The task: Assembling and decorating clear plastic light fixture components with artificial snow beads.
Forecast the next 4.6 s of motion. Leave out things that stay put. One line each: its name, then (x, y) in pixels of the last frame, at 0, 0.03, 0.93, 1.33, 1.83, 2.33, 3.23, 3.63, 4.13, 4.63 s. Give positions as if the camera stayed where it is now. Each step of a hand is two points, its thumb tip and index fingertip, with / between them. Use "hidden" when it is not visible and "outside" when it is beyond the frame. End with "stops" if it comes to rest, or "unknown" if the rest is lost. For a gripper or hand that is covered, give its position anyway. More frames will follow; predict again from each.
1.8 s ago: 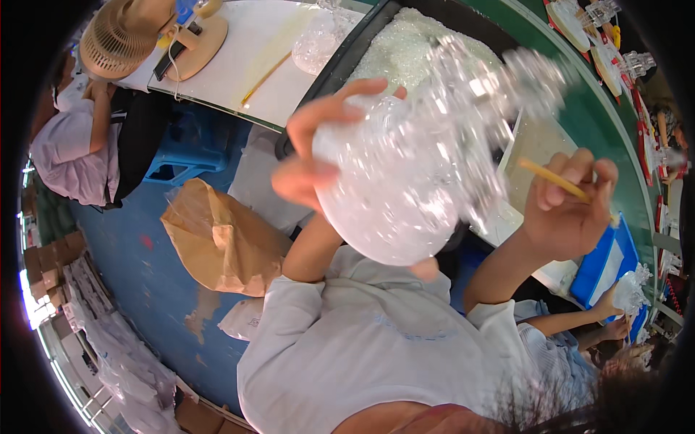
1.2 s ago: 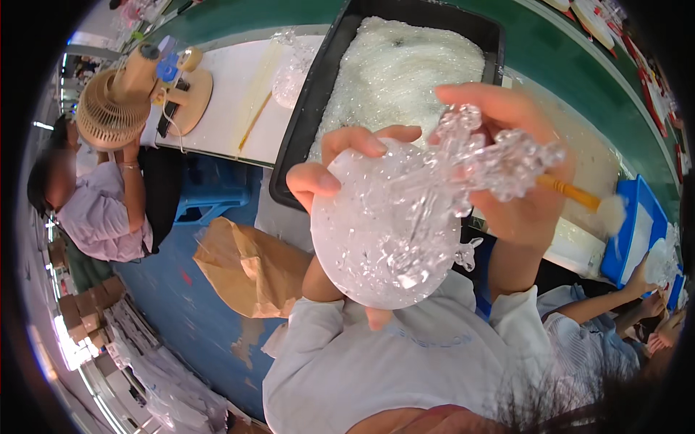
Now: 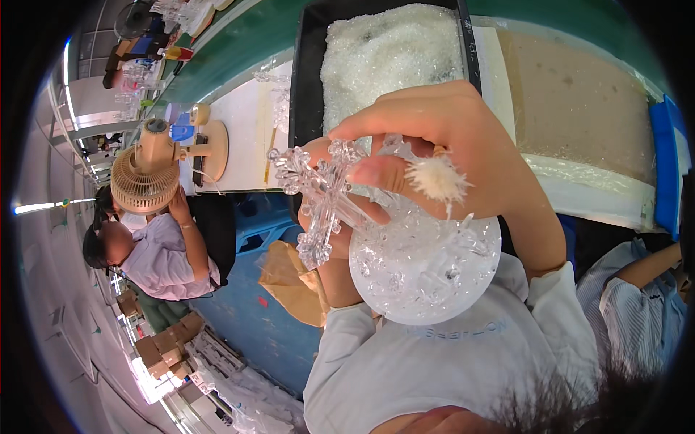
clear plastic cross ornament on round base: (396, 239) (397, 239) (389, 191) (367, 177) (365, 181) (357, 168) (357, 168) (362, 171) (360, 165) (362, 156)
yellow-handled brush: (439, 171) (439, 171) (550, 213) (491, 271) (477, 269) (465, 262) (479, 209) (483, 211) (477, 211) (495, 223)
left hand: (358, 194)/(333, 157) (358, 194)/(333, 157) (329, 193)/(324, 198) (361, 206)/(303, 144) (375, 190)/(310, 143) (370, 199)/(301, 142) (339, 176)/(280, 163) (325, 179)/(283, 173) (310, 190)/(285, 164) (358, 175)/(273, 169)
right hand: (365, 175)/(353, 138) (366, 176)/(354, 140) (406, 142)/(391, 77) (385, 152)/(382, 133) (395, 174)/(409, 163) (387, 190)/(399, 153) (419, 190)/(439, 188) (421, 190)/(441, 191) (417, 191)/(429, 188) (409, 189)/(419, 191)

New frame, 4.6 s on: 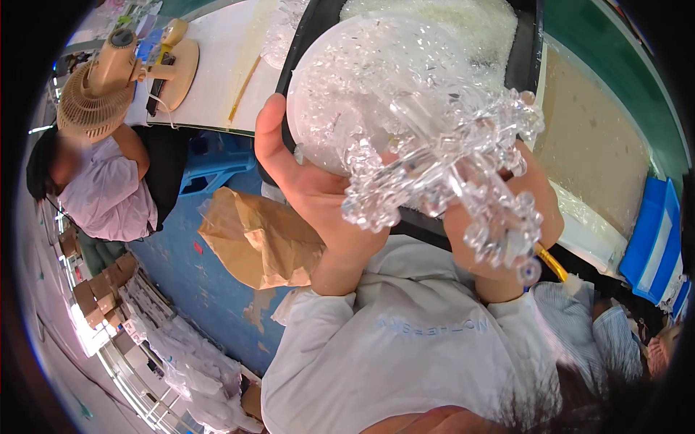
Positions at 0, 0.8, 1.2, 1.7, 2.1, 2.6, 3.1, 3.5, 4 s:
clear plastic cross ornament on round base: (402, 122) (399, 122) (394, 120) (392, 118) (393, 117) (407, 133) (412, 130) (405, 127) (417, 121)
yellow-handled brush: (547, 260) (532, 259) (534, 254) (535, 251) (501, 317) (446, 263) (459, 270) (472, 266) (444, 228)
left hand: (395, 147)/(259, 105) (393, 145)/(269, 103) (391, 143)/(271, 102) (389, 147)/(271, 106) (388, 147)/(261, 112) (409, 170)/(271, 120) (406, 163)/(264, 116) (408, 161)/(265, 118) (417, 154)/(297, 86)
right hand: (450, 184)/(471, 193) (462, 188)/(485, 203) (461, 194)/(486, 210) (465, 185)/(486, 200) (481, 219)/(469, 199) (418, 192)/(435, 168) (428, 193)/(436, 171) (430, 186)/(435, 166) (465, 177)/(472, 176)

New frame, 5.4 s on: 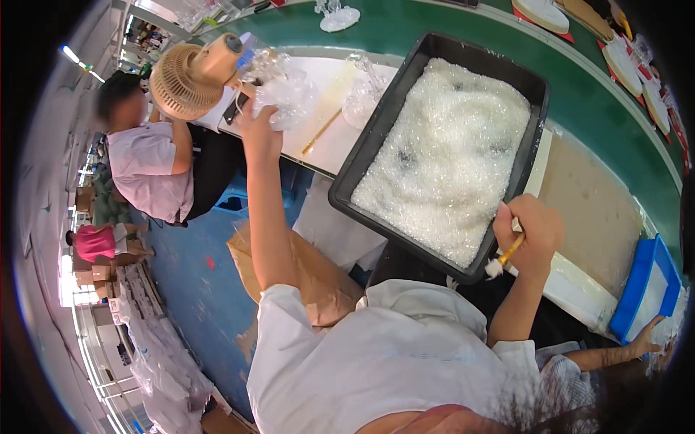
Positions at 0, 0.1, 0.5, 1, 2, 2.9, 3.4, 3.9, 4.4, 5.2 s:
clear plastic cross ornament on round base: (282, 95) (292, 91) (298, 100) (307, 105) stops
yellow-handled brush: (510, 247) (512, 228) outside (331, 3) (448, 71) (461, 99) (481, 107) (484, 138) (464, 162) (465, 175)
clear plastic ornament on oval base: (338, 16) (338, 16) (338, 16) (368, 11) (486, 154) (470, 157) (470, 148) (469, 120) (469, 104) (485, 105)
left hand: (277, 108)/(264, 92) (284, 104)/(277, 90) (290, 113)/(275, 109) (287, 133)/(281, 133) (443, 148)/(433, 103) (457, 162)/(442, 114) (443, 165)/(429, 116) (415, 123)/(424, 95) (419, 92)/(439, 93) (369, 75)/(400, 52)
right hand: (506, 204)/(510, 213) (505, 182)/(510, 186) (369, 12)/(372, 8) (344, 7)/outside (471, 96)/(468, 93) (480, 113)/(478, 88) (498, 130)/(494, 116) (499, 151)/(505, 123) (495, 152)/(490, 132) (493, 155)/(494, 128)

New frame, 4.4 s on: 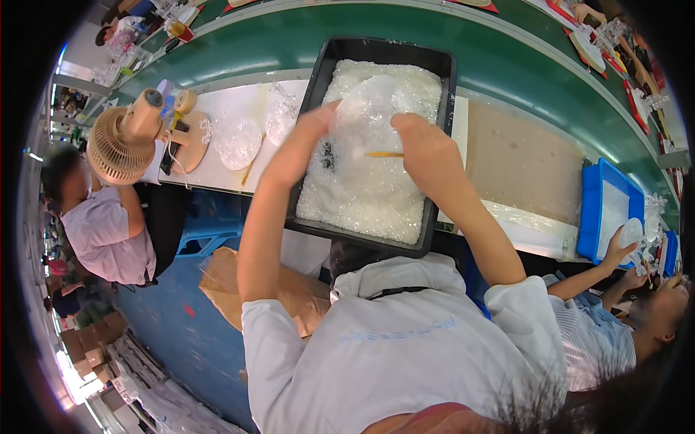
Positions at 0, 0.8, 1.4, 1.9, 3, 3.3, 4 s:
yellow-handled brush: (384, 154) (386, 168) (390, 177) (420, 160) (570, 206) (564, 220) (522, 195)
clear plastic ornament on oval base: (367, 114) (363, 121) (359, 115) (383, 98) (540, 178) (538, 180) hidden
left hand: (328, 105)/(348, 97) (279, 107)/(303, 74) (308, 118)/(313, 90) (271, 118)/(278, 90) (369, 231)/(366, 216) (388, 245)/(389, 238) (450, 245)/(448, 229)
right hand: (412, 137)/(401, 121) (409, 141)/(402, 119) (402, 146)/(402, 129) (447, 135)/(447, 115) (551, 182)/(553, 181) (546, 185)/(544, 184) (525, 199)/(528, 188)

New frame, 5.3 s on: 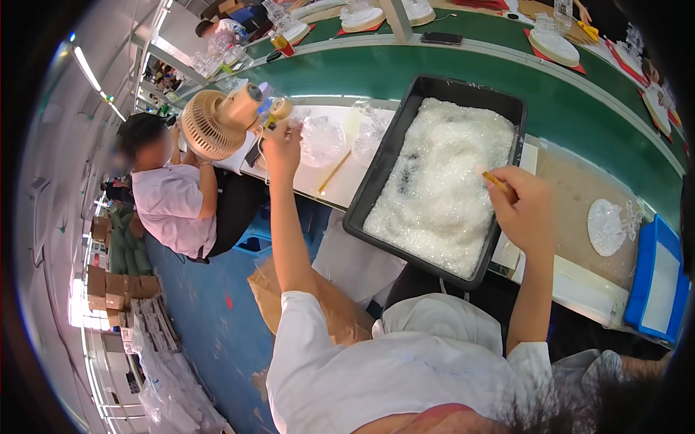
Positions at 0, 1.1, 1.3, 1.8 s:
clear plastic cross ornament on round base: (317, 140) (446, 185) (434, 182) (432, 186)
yellow-handled brush: (495, 181) (519, 195) (515, 181) (506, 225)
left hand: (300, 126)/(295, 129) (409, 179)/(380, 129) (426, 201)/(407, 161) (427, 199)/(399, 165)
right hand: (494, 182)/(493, 175) (509, 196)/(478, 217) (494, 185)/(475, 213) (544, 240)/(499, 204)

